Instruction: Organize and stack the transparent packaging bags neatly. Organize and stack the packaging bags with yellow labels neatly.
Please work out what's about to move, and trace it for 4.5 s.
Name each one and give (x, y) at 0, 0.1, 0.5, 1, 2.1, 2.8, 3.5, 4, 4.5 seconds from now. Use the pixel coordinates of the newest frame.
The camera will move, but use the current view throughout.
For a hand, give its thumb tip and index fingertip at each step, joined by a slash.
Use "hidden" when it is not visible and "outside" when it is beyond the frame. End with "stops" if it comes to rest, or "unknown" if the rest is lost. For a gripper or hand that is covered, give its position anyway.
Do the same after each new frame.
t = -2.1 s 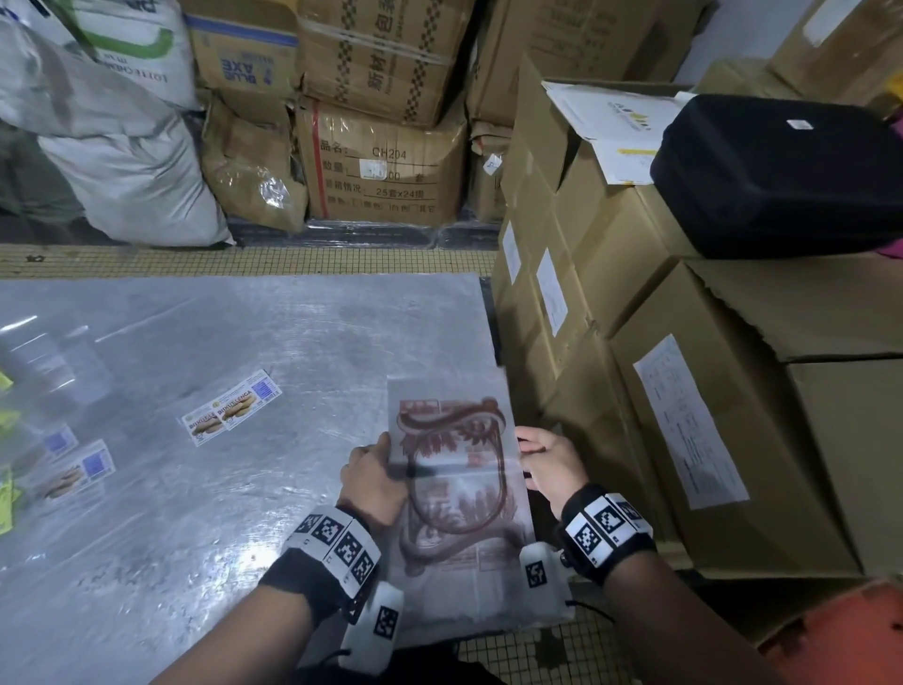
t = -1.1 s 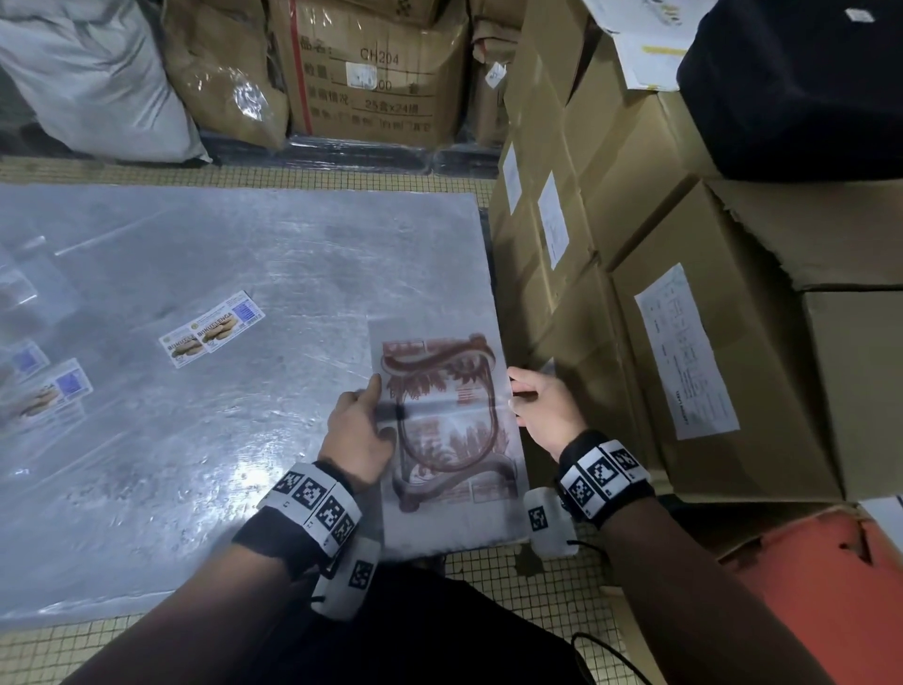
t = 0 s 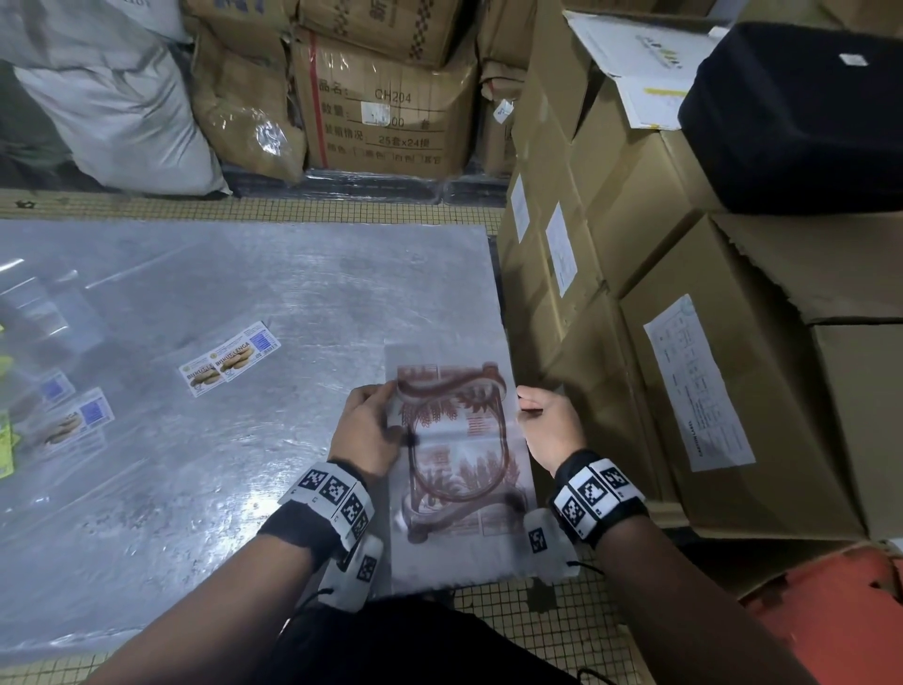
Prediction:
stack of translucent bags with red print: (457, 459) (458, 459) (461, 462) (462, 451) (455, 460) (456, 461) (424, 471) (263, 471) (263, 471)
clear bags with white and blue labels: (229, 359) (229, 359) (229, 359) (229, 359) (229, 359) (229, 359) (230, 355) (225, 380) (217, 388)
left hand: (411, 431)/(398, 378) (404, 429)/(396, 378) (388, 399)/(379, 357) (398, 372)/(403, 349) (403, 487)/(399, 465) (399, 423)/(386, 425) (262, 405)/(246, 365) (182, 424)/(187, 377) (94, 434)/(97, 380)
right hand: (524, 413)/(517, 389) (525, 412)/(518, 388) (529, 383)/(522, 361) (516, 359)/(500, 340) (527, 474)/(525, 441) (522, 463)/(518, 433) (410, 396)/(407, 371) (229, 392)/(274, 349) (209, 406)/(235, 357)

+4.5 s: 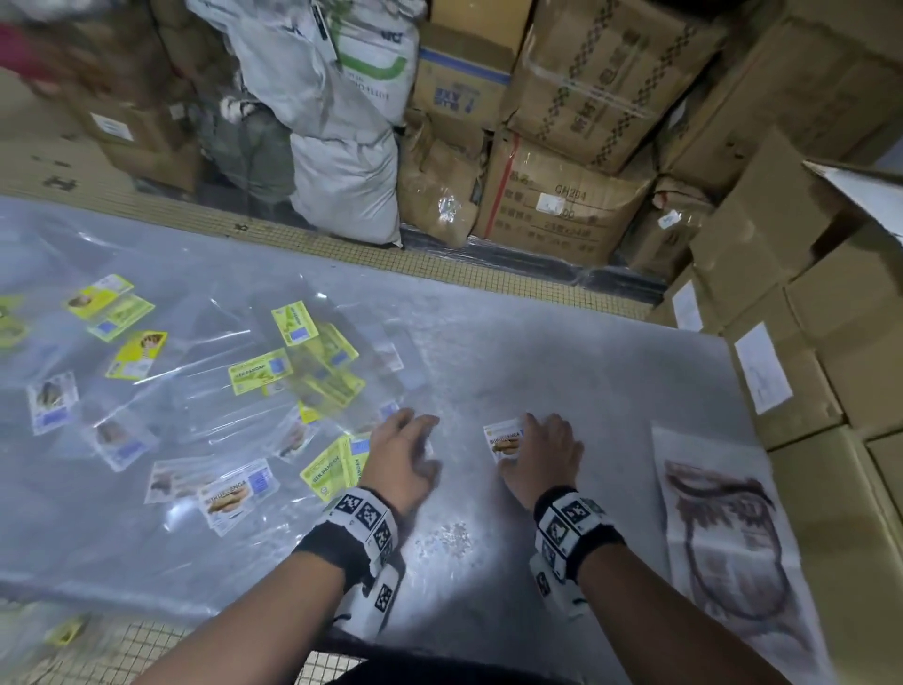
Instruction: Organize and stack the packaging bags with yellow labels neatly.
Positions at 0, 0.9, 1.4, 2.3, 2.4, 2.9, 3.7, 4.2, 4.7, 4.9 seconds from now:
stack of clear bags with yellow-green labels: (327, 379) (340, 398) (361, 425) (359, 461) (352, 458) (304, 424) (260, 420) (268, 433) (270, 440) (267, 441)
clear bags with yellow-green labels: (333, 468) (333, 468) (333, 468) (333, 468) (333, 468) (333, 468) (337, 503) (333, 506) (317, 504) (313, 505)
left hand: (433, 462)/(434, 414) (328, 440)/(317, 418) (350, 462)/(330, 418) (322, 464)/(353, 442) (311, 462)/(349, 433) (282, 425)/(306, 401) (236, 415)/(252, 395) (243, 427)/(270, 404) (247, 435)/(273, 416) (244, 435)/(269, 417)
right hand: (505, 457)/(524, 417) (370, 412)/(389, 366) (409, 393)/(413, 380) (386, 465)/(386, 461) (386, 475)/(378, 456) (344, 449)/(365, 436) (365, 501)/(401, 475) (344, 512)/(393, 482) (340, 500)/(380, 454) (339, 496)/(374, 457)

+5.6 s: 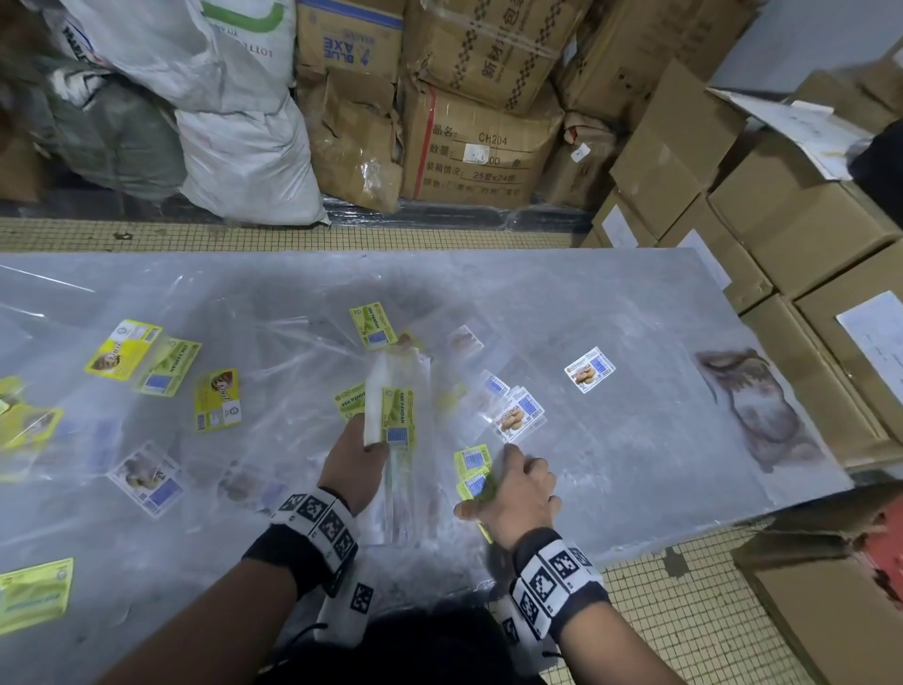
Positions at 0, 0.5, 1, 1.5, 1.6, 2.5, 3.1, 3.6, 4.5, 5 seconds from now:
stack of clear bags with yellow-green labels: (398, 445) (399, 441) (401, 422) (363, 423) (379, 428) (239, 372) (154, 369) (185, 392) (215, 407) (219, 406)
clear bags with yellow-green labels: (476, 480) (493, 498) (476, 436) (398, 427) hidden hidden hidden hidden hidden hidden
clear bag with yellow-green label: (372, 325) (372, 325) (372, 325) (372, 325) (372, 325) (372, 325) (372, 325) (372, 325) (294, 314) hidden
left hand: (380, 443)/(388, 418) (381, 445)/(390, 420) (391, 429)/(401, 398) (349, 384)/(343, 391) (350, 392)/(344, 391) (232, 368)/(213, 341) (126, 351)/(120, 321) (166, 397)/(183, 367) (195, 410)/(204, 379) (209, 407)/(210, 390)
right hand: (455, 507)/(503, 454) (509, 485)/(508, 478) (490, 414)/(482, 390) (414, 407)/(412, 380) (398, 408)/(393, 383) (268, 346)/(255, 342) (181, 355)/(180, 330) (292, 344)/(280, 346) (327, 341)/(317, 307) (238, 398)/(254, 367)

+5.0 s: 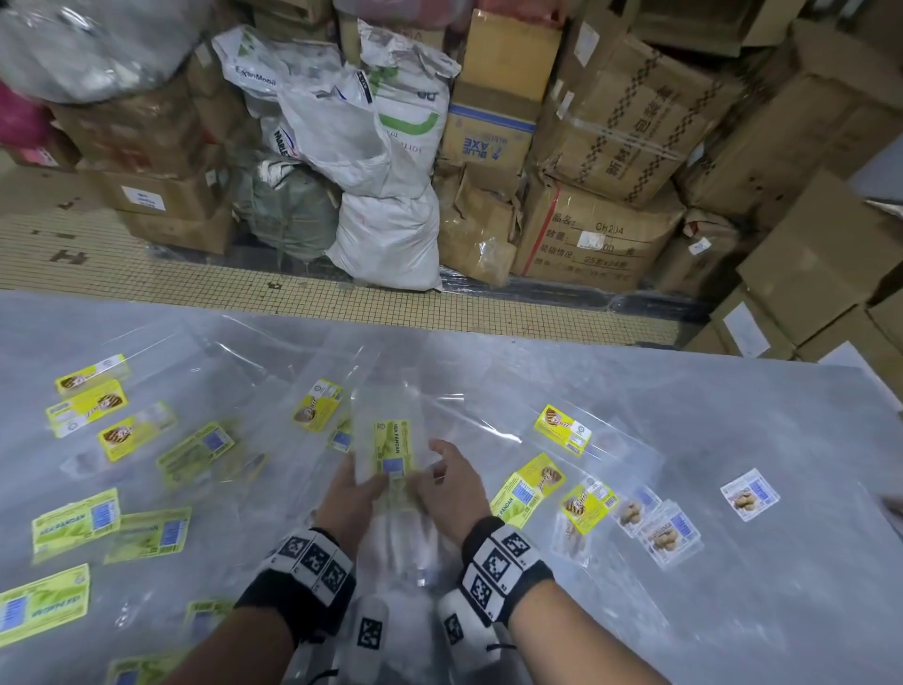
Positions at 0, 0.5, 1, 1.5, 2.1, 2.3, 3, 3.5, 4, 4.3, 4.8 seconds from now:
stack of clear bags with yellow-green labels: (395, 473) (392, 474) (389, 480) (408, 498) (474, 500) (477, 499) (444, 505) (441, 503) (424, 497) (401, 499) (319, 519)
clear bag with yellow-green label: (516, 500) (515, 511) (537, 503) (415, 503) hidden hidden hidden hidden hidden hidden hidden
clear bag with yellow-green label: (343, 432) (343, 432) (343, 432) (343, 432) (357, 420) (367, 429) (429, 463) (427, 467) hidden hidden hidden
left hand: (388, 473)/(386, 456) (379, 482)/(388, 455) (379, 487)/(388, 463) (392, 474)/(394, 458) (375, 482)/(368, 439) (366, 483)/(365, 450) (433, 504)/(440, 487) (431, 513)/(434, 459) (410, 519)/(394, 470) (380, 516)/(374, 478) (222, 529)/(231, 490)
right hand: (415, 470)/(426, 440) (516, 514)/(567, 499) (540, 509)/(537, 484) (408, 495)/(433, 453) (489, 507)/(497, 489) (491, 510)/(500, 488) (455, 504)/(456, 479) (455, 499)/(456, 469) (433, 497)/(433, 462) (412, 504)/(408, 467) (325, 517)/(328, 472)

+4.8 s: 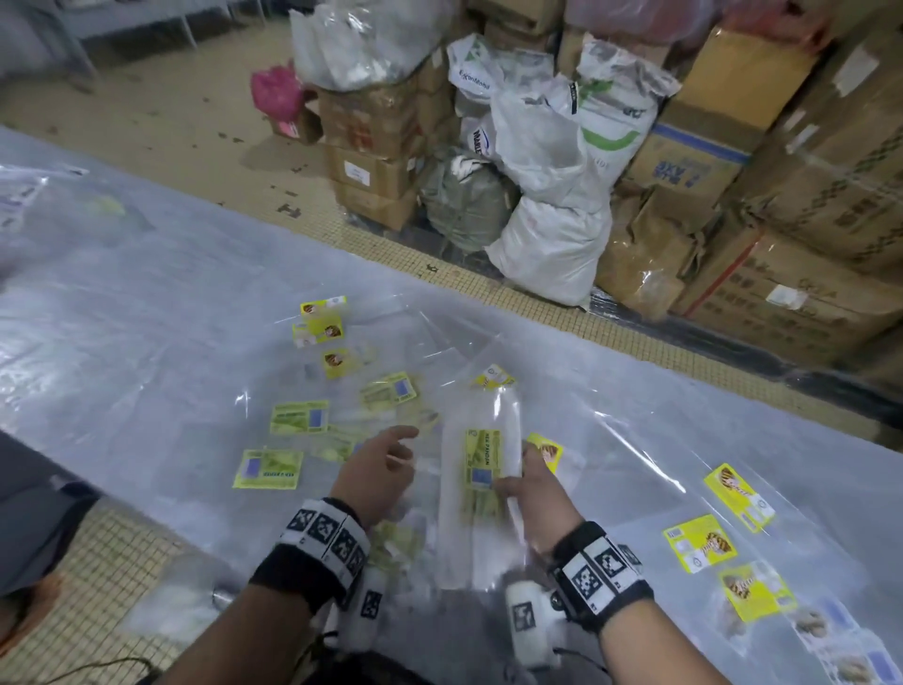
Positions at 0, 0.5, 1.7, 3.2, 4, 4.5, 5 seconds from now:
stack of clear bags with yellow-green labels: (480, 487) (430, 497) (360, 464) (407, 494) (389, 488) (395, 486) (412, 491)
clear bag with yellow-green label: (268, 469) (251, 462) (350, 429) hidden hidden hidden hidden
clear bag with yellow-green label: (325, 562) (325, 562) (325, 562) (380, 436) hidden hidden hidden
clear bag with yellow-green label: (299, 417) (299, 417) (299, 417) (299, 417) (309, 407) (311, 403) (348, 450)
left hand: (403, 463)/(414, 434) (292, 480)/(294, 431) (355, 405)/(342, 390) (369, 439)/(379, 418) (304, 430)/(307, 376) (313, 433)/(300, 384) (344, 446)/(355, 394)
right hand: (489, 488)/(493, 449) (442, 497)/(455, 459) (380, 442)/(381, 414) (419, 489)/(440, 451) (405, 479)/(424, 451) (414, 479)/(430, 451) (428, 488)/(442, 459)

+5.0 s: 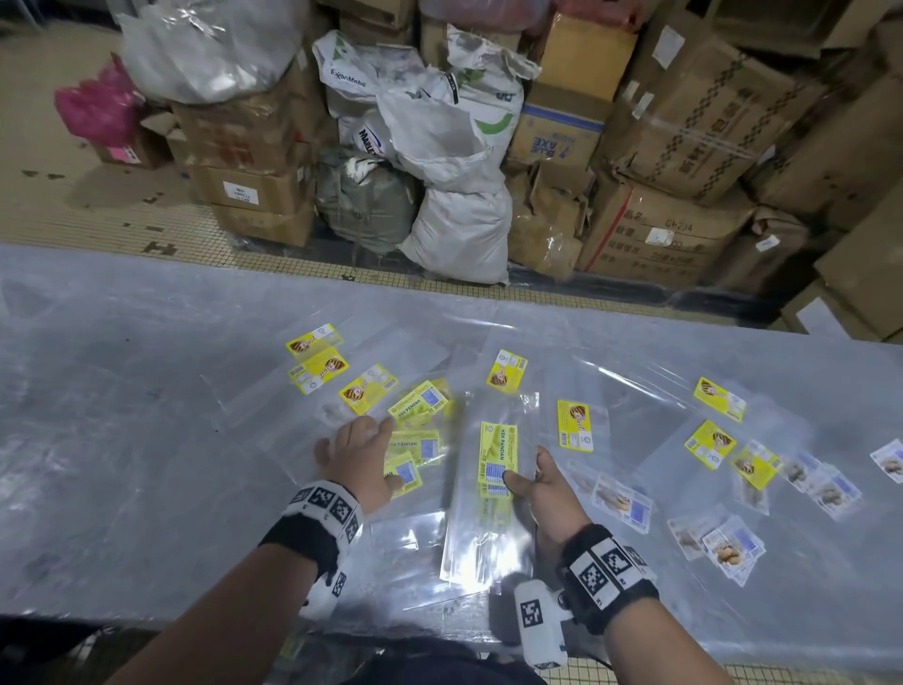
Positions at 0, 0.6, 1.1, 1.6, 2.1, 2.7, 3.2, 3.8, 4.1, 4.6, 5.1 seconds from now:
stack of clear bags with yellow-green labels: (490, 487) (498, 488) (514, 481) (531, 446) (538, 432) (542, 436) (541, 380) (539, 327) (533, 332) (527, 330) (523, 348)
clear bag with yellow-green label: (401, 475) (409, 475) (408, 451) (453, 381) (514, 420) hidden hidden hidden hidden hidden hidden
left hand: (401, 471)/(390, 418) (417, 473)/(411, 412) (413, 448)/(407, 422) (427, 383)/(423, 377) (483, 414)/(487, 415) (520, 430)/(510, 399) (524, 374)/(527, 362) (533, 320)/(521, 305) (529, 330)/(514, 303) (514, 333)/(513, 311) (520, 360)/(514, 347)
right hand: (504, 479)/(507, 448) (513, 481)/(517, 453) (518, 464)/(531, 444) (543, 442)/(545, 413) (547, 413)/(548, 389) (559, 393)/(551, 388) (555, 368)/(552, 351) (554, 320)/(547, 303) (546, 334)/(541, 317) (544, 336)/(533, 322) (546, 359)/(532, 347)

